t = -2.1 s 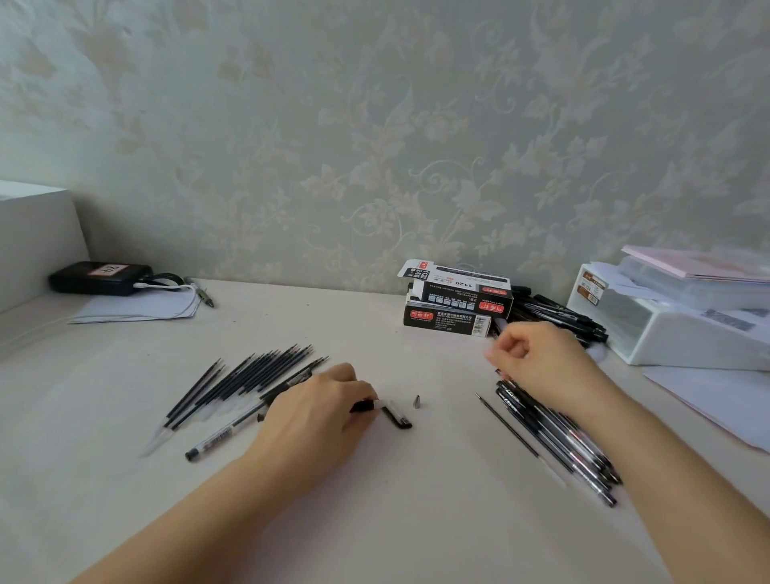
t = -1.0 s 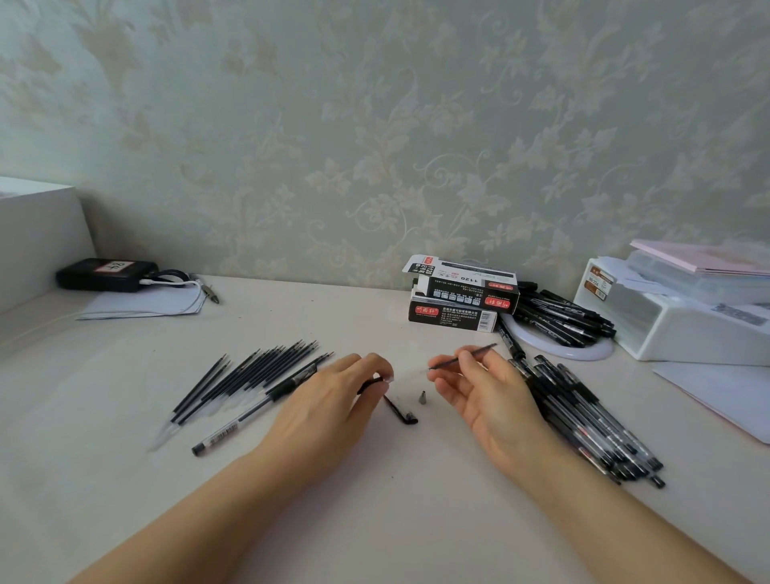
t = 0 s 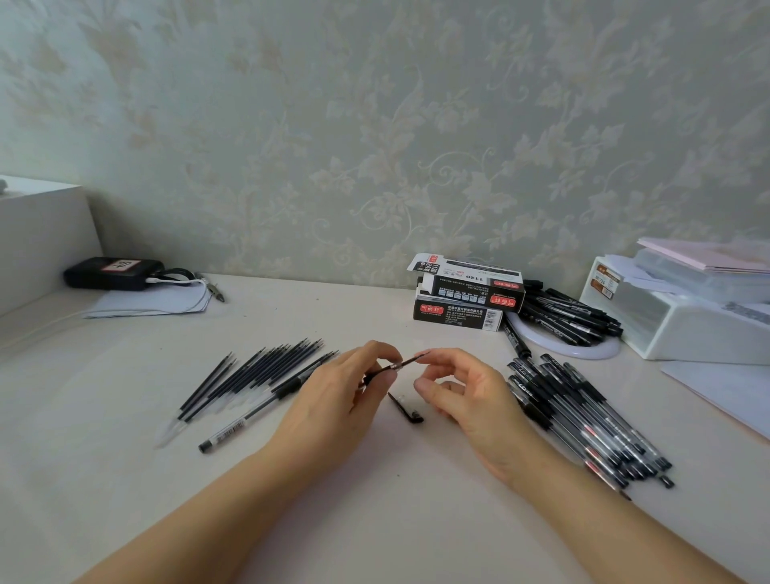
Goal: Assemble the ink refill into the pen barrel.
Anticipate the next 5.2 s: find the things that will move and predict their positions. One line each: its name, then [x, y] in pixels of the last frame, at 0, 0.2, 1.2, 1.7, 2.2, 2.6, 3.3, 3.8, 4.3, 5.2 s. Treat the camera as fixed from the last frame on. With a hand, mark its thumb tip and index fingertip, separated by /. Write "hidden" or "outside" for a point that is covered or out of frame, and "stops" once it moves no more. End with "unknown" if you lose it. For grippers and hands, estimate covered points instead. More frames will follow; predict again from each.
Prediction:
clear pen barrel with black grip: [368, 378] [367, 378] [377, 393] [384, 389] [382, 387] [382, 389] [383, 388] [383, 388] [384, 381] [364, 383]
small metal pen tip: [428, 396] [428, 396] [408, 386] [410, 388] [408, 385] [408, 386] [413, 386] [410, 386] [412, 380] [400, 377]
pen cap with black clip: [408, 411] [408, 411] [408, 411] [408, 411] [408, 411] [408, 411] [408, 411] [408, 411] [408, 411] [419, 379]
left hand: [393, 373]/[402, 365] [391, 373]/[402, 361] [399, 394]/[406, 385] [396, 390]/[410, 387] [397, 390]/[409, 385] [400, 391]/[409, 382] [399, 393]/[408, 388] [398, 393]/[407, 390] [401, 385]/[408, 382] [381, 382]/[389, 382]
right hand: [412, 383]/[412, 359] [422, 384]/[426, 371] [411, 395]/[411, 383] [412, 384]/[410, 390] [409, 385]/[409, 392] [407, 385]/[408, 391] [416, 369]/[411, 392] [409, 378]/[412, 402] [416, 367]/[424, 402] [430, 372]/[426, 370]

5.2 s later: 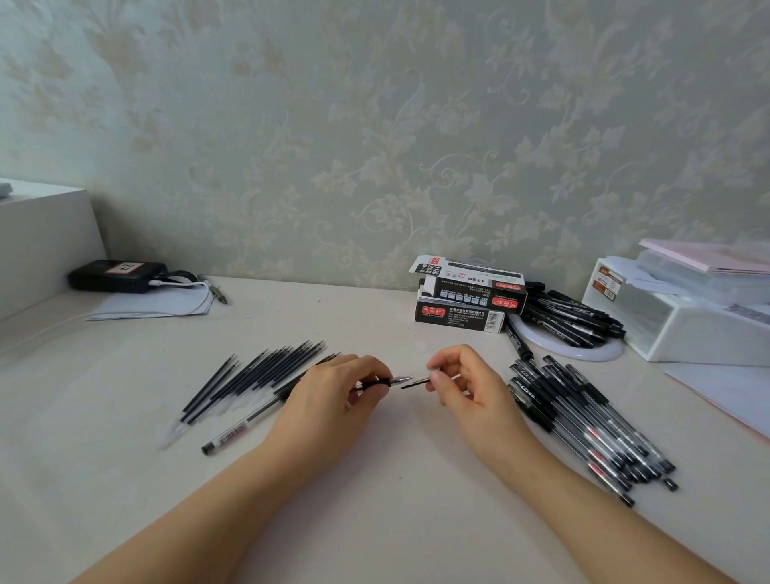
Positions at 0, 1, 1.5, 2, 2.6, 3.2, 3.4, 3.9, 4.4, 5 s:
clear pen barrel with black grip: [366, 385] [374, 392] [377, 389] [441, 376] [503, 393] [546, 446] stops
pen cap with black clip: [421, 380] [410, 390] [413, 388] [476, 335] [484, 377] hidden hidden hidden hidden hidden
clear pen barrel with black grip: [260, 412] [260, 412] [260, 412] [260, 412] [267, 415] [354, 406] [353, 409] [346, 410] [340, 393] [384, 401]
pen cap with black clip: [311, 375] [311, 375] [311, 375] [311, 375] [320, 373] [413, 398] [414, 399] [416, 400] [416, 391] [412, 416]
left hand: [383, 384]/[391, 384] [390, 388]/[393, 392] [393, 385]/[397, 388] [403, 386]/[419, 376] [311, 372]/[315, 361] [403, 396]/[407, 392] [405, 400]/[402, 406] [407, 401]/[405, 396] [377, 377]/[369, 385] [408, 404]/[405, 396]
right hand: [432, 374]/[428, 372] [417, 389]/[414, 384] [416, 386]/[413, 380] [462, 337]/[451, 345] [479, 370]/[477, 370] [410, 405]/[400, 392] [408, 400]/[401, 399] [410, 401]/[406, 403] [419, 396]/[414, 393] [410, 396]/[406, 402]

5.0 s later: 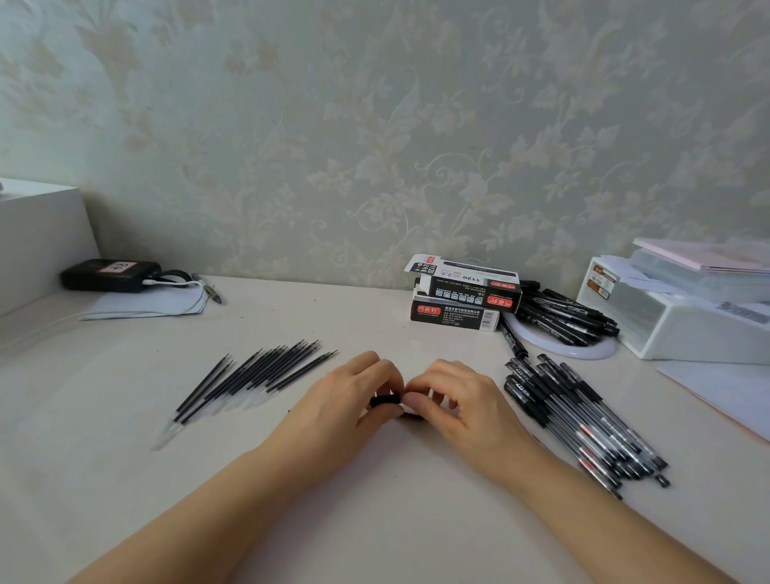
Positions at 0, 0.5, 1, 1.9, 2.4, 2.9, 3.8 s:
clear pen barrel with black grip: [378, 400] [375, 400] [381, 392] [380, 389] [385, 381] [381, 383] [352, 356]
small metal pen tip: hidden hidden [410, 389] [411, 385] [435, 361] [430, 373] [419, 394]
black ink refill: hidden hidden hidden hidden [406, 375] [402, 377] [444, 349]
left hand: [403, 402]/[400, 394] [399, 392]/[391, 408] [402, 396]/[398, 396] [399, 389]/[400, 392] [390, 381]/[410, 370] [387, 382]/[405, 371] [363, 361]/[358, 367]
right hand: [404, 395]/[401, 401] [406, 396]/[408, 399] [411, 386]/[415, 395] [408, 394]/[408, 385] [433, 366]/[431, 362] [420, 392]/[408, 388] [492, 335]/[485, 344]

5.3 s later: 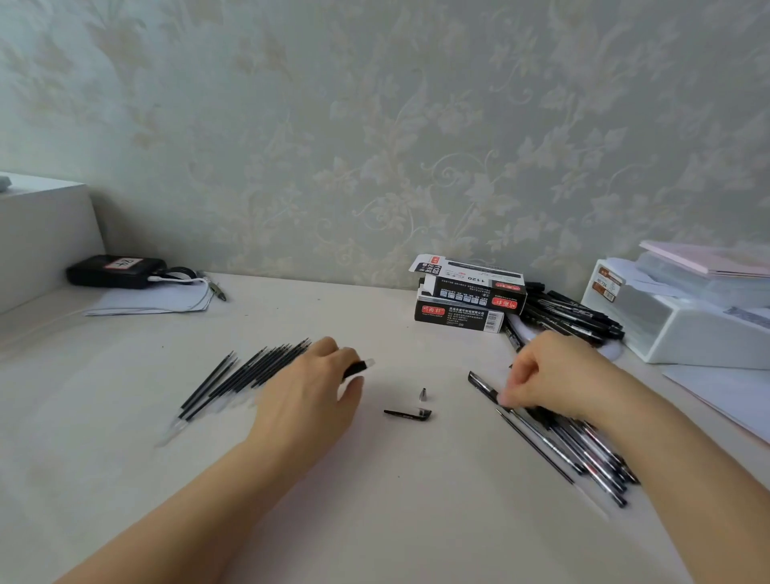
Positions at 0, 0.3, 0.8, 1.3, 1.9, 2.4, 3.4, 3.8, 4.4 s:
clear pen barrel with black grip: [353, 370] [367, 379] [369, 377] [370, 377] [367, 380] [371, 383] [369, 376] [373, 384] [368, 386]
black ink refill: [551, 462] [547, 460] [444, 359] [446, 359] [443, 356] [447, 359] [445, 357] [409, 370] [395, 377]
left hand: [361, 368]/[362, 364] [375, 373]/[378, 376] [389, 371]/[397, 367] [391, 373]/[397, 367] [385, 374]/[392, 372] [392, 381]/[400, 377] [390, 372]/[400, 371] [398, 379]/[406, 377] [387, 383]/[402, 372]
right hand: [496, 401]/[510, 401] [509, 439]/[516, 430] [461, 340]/[465, 348] [477, 348]/[469, 356] [479, 339]/[468, 348] [480, 341]/[471, 351] [476, 345]/[468, 353] [410, 373]/[408, 371] [423, 394]/[420, 393]

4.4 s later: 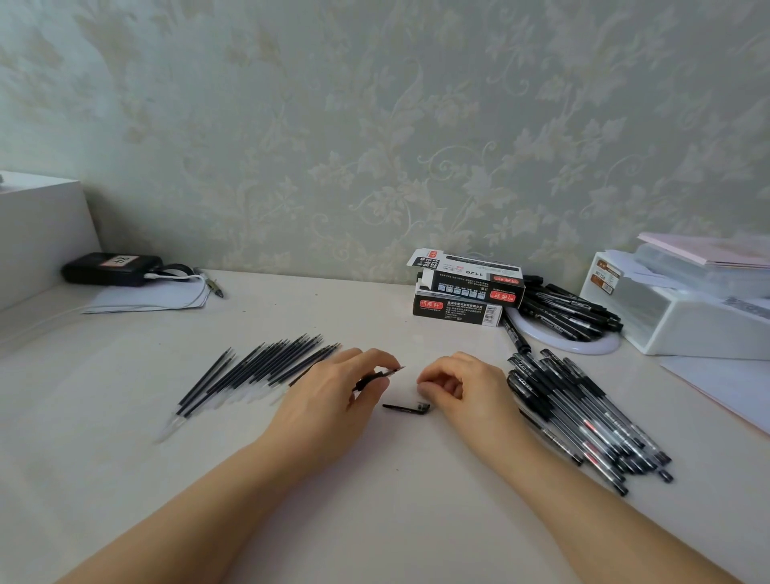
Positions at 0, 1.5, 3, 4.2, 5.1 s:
clear pen barrel with black grip: [366, 380] [387, 382] [382, 383] [371, 385] [378, 385]
pen cap with black clip: [407, 408] [407, 408] [407, 408] [430, 370] [417, 380]
small metal pen tip: [421, 388] [406, 380] [409, 379] [402, 380] hidden
left hand: [385, 377]/[400, 366] [391, 382]/[406, 386] [398, 385]/[409, 380] [384, 385]/[394, 382] [393, 386]/[403, 388]
right hand: [421, 388]/[419, 387] [409, 384]/[408, 378] [409, 370]/[410, 388] [420, 376]/[418, 371] [406, 384]/[401, 377]

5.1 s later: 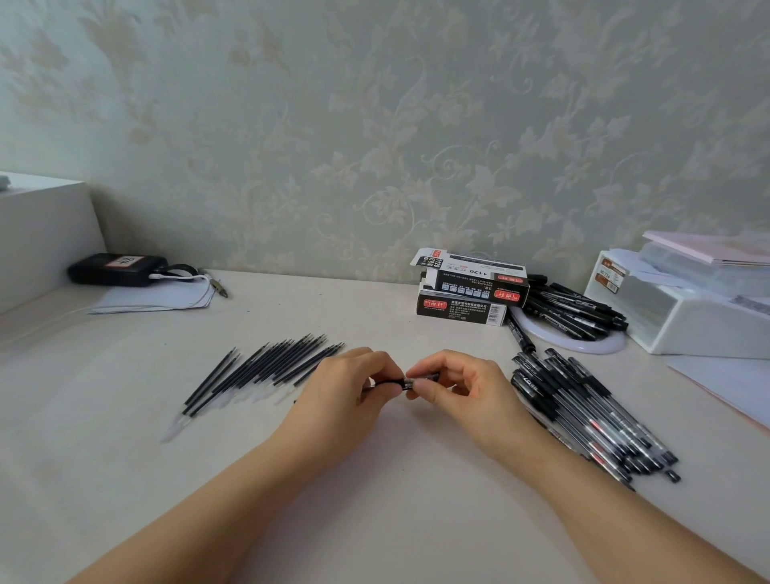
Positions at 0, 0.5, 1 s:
clear pen barrel with black grip: [383, 384] [387, 375] [483, 366]
pen cap with black clip: [422, 379] [429, 358] [455, 337]
left hand: [397, 385]/[408, 388] [403, 371]/[414, 375] [387, 370]/[407, 368]
right hand: [411, 383]/[406, 377] [413, 366]/[415, 356] [459, 346]/[457, 354]

